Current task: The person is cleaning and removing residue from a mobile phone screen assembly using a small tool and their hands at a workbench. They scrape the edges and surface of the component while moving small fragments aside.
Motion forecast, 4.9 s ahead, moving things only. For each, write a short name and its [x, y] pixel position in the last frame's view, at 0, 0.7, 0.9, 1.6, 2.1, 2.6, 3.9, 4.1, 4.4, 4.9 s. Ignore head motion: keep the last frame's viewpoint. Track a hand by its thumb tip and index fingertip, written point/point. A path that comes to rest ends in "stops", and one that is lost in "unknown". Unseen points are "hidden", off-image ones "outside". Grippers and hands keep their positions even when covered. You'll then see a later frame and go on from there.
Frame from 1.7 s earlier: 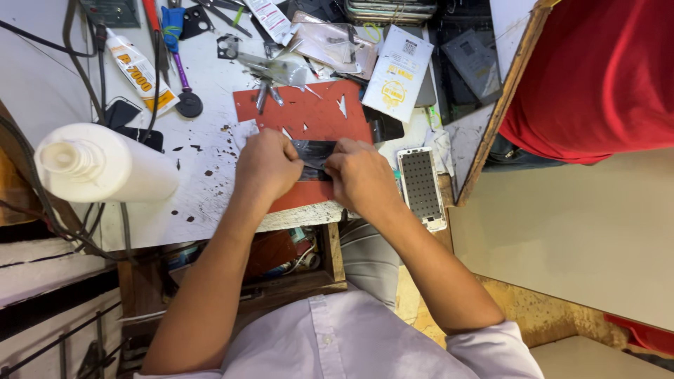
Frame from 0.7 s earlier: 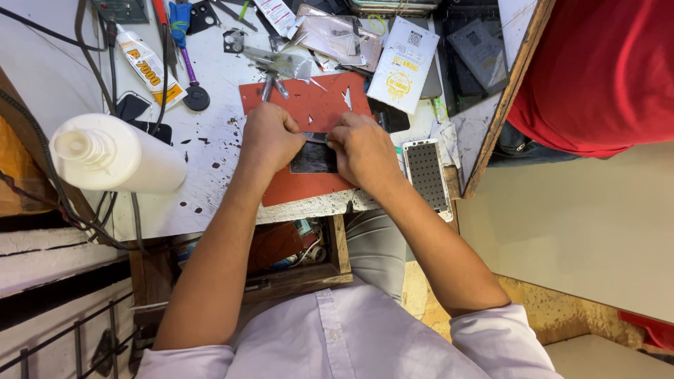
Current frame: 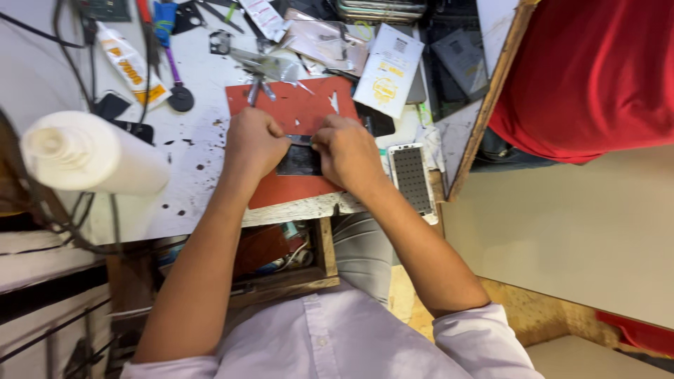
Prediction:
black phone screen panel: [300, 156] [300, 156] [300, 156] [300, 156] [305, 155] [295, 166] [303, 172] stops
green-handled scraper knife: [330, 146] [332, 145] [332, 148] [348, 132] [340, 162] [333, 169] [348, 158] [348, 161] [347, 162] [344, 157]
left hand: [283, 138]/[279, 136] [288, 141]/[283, 140] [286, 141]/[284, 138] [281, 139]/[276, 141] [278, 148]/[269, 150] [273, 144]/[271, 137] [305, 149]/[293, 152] [305, 160]/[293, 162] [306, 157]/[294, 158] [302, 154]/[290, 155]
right hand: [319, 147]/[316, 144] [322, 145]/[321, 142] [324, 150]/[320, 149] [343, 131]/[341, 124] [334, 159]/[333, 154] [331, 169]/[330, 166] [328, 156]/[340, 156] [329, 161]/[338, 158] [327, 162]/[338, 161] [325, 155]/[335, 154]

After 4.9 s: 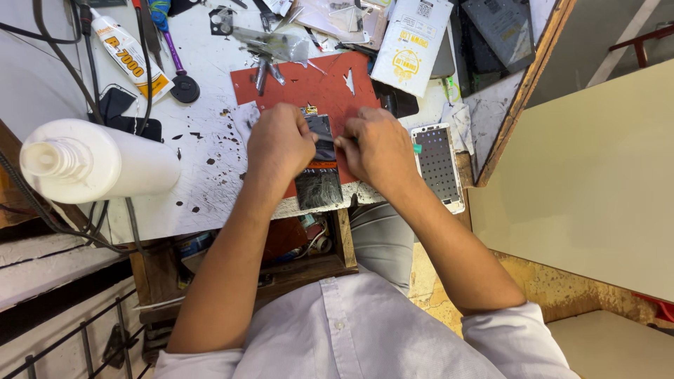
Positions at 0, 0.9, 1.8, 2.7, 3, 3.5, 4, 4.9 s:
black phone screen panel: [317, 161] [317, 161] [317, 161] [302, 159] stops
green-handled scraper knife: [360, 143] [360, 143] [355, 141] [373, 146] [367, 158] [365, 159] [362, 154] [360, 152]
left hand: [316, 142]/[303, 144] [317, 137]/[304, 139] [311, 135]/[301, 135] [326, 178]/[298, 126] [334, 165]/[323, 133] [264, 127]/[262, 135] [321, 160]/[305, 147] [324, 163]/[307, 149]
right hand: [340, 143]/[350, 141] [339, 142]/[353, 140] [334, 139]/[345, 138] [371, 151]/[372, 139] [359, 161]/[353, 152] [360, 164]/[358, 154] [344, 149]/[346, 144] [342, 150]/[345, 149]

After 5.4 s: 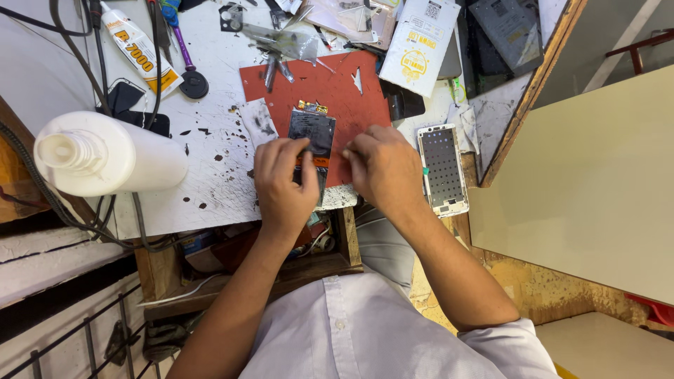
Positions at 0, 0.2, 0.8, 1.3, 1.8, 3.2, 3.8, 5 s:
green-handled scraper knife: [371, 160] [369, 154] [393, 152] [395, 150] [392, 150] [374, 158] [365, 146] [365, 141]
left hand: [312, 156]/[308, 147] [298, 151]/[295, 144] [338, 158]/[331, 128] [340, 161]/[336, 136] [338, 158]/[332, 126] [333, 167]/[322, 158] stops
right hand: [350, 155]/[355, 153] [354, 153]/[358, 149] [382, 148]/[387, 144] [384, 146]/[388, 141] [382, 146]/[386, 140] [355, 154]/[359, 154] [345, 142]/[349, 142] [344, 136]/[349, 136]

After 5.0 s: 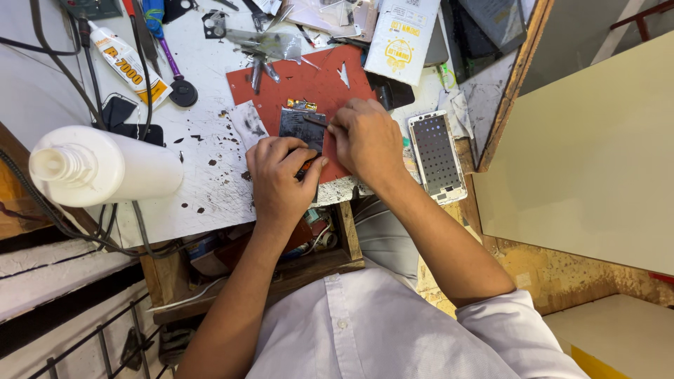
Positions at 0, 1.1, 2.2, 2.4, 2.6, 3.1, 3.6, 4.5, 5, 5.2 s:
green-handled scraper knife: [355, 131] [353, 146] [368, 139] [368, 134] [368, 139] [368, 143] [350, 150] [336, 141] [331, 122] [334, 120]
left hand: [324, 161]/[314, 156] [305, 146]/[296, 130] [263, 141]/[259, 134] [265, 139]/[263, 138] [266, 139]/[264, 143] [269, 139]/[267, 146] [270, 139]/[267, 149] [260, 140]/[262, 150] stops
right hand: [334, 128]/[338, 127] [331, 148]/[335, 141] [338, 132]/[352, 134] [338, 129]/[354, 132] [340, 133]/[355, 137] [339, 141]/[356, 145] [322, 151]/[333, 153] [306, 147]/[320, 147] [300, 120]/[316, 123] [304, 123]/[321, 127]

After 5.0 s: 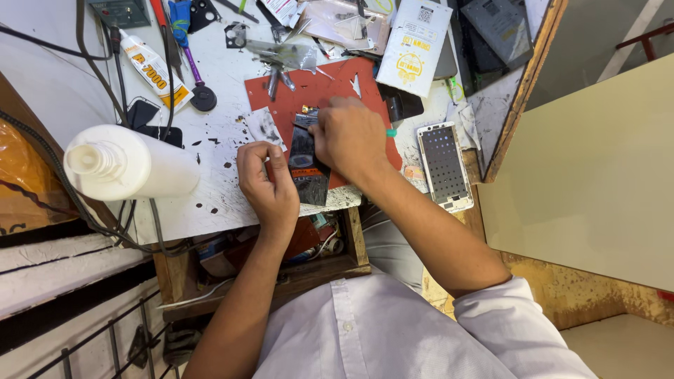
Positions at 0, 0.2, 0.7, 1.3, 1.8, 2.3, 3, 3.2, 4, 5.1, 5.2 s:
black phone screen panel: [310, 160] [310, 160] [310, 160] [310, 160] [312, 166] [329, 149] [315, 165] [315, 165] [280, 170] [327, 163] [327, 163]
green-handled scraper knife: [341, 131] [344, 128] [339, 125] [340, 126] [356, 147] [386, 119] [367, 128] [368, 128] [387, 122] [356, 156] [356, 156]
left hand: [275, 147]/[276, 156] [275, 147]/[276, 157] [284, 148]/[283, 144] [292, 151]/[287, 143] [311, 159]/[297, 132] [352, 148]/[321, 113] [330, 217]/[327, 216] [313, 200]/[284, 179] [270, 171]/[258, 165] [314, 158]/[309, 155] [315, 156]/[311, 155]
right hand: [312, 128]/[327, 131] [316, 131]/[331, 135] [309, 125]/[323, 124] [311, 126]/[327, 128] [345, 150]/[346, 132] [385, 121]/[385, 109] [367, 131]/[365, 119] [369, 131]/[365, 119] [389, 127]/[385, 118] [348, 161]/[349, 157] [349, 162]/[349, 158]

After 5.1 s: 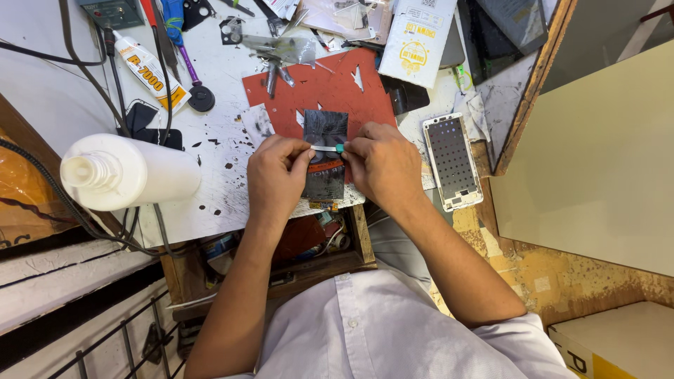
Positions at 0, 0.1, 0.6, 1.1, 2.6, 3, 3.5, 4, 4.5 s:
green-handled scraper knife: [356, 149] [356, 149] [358, 153] [358, 147] [372, 141] [374, 132] [377, 134] [376, 137] [376, 143]
left hand: [311, 152]/[307, 149] [313, 150]/[309, 149] [314, 149]/[308, 152] [314, 145]/[309, 146] [329, 135]/[327, 135] [332, 122]/[330, 120] [333, 125]/[333, 124] [330, 127]/[330, 125] [331, 133]/[330, 134]
right hand: [348, 155]/[349, 151] [348, 156]/[349, 152] [352, 156]/[355, 156] [351, 152]/[353, 152] [365, 142]/[372, 145] [368, 133]/[373, 134] [370, 134]/[377, 134] [370, 137]/[376, 135] [371, 145]/[375, 143]

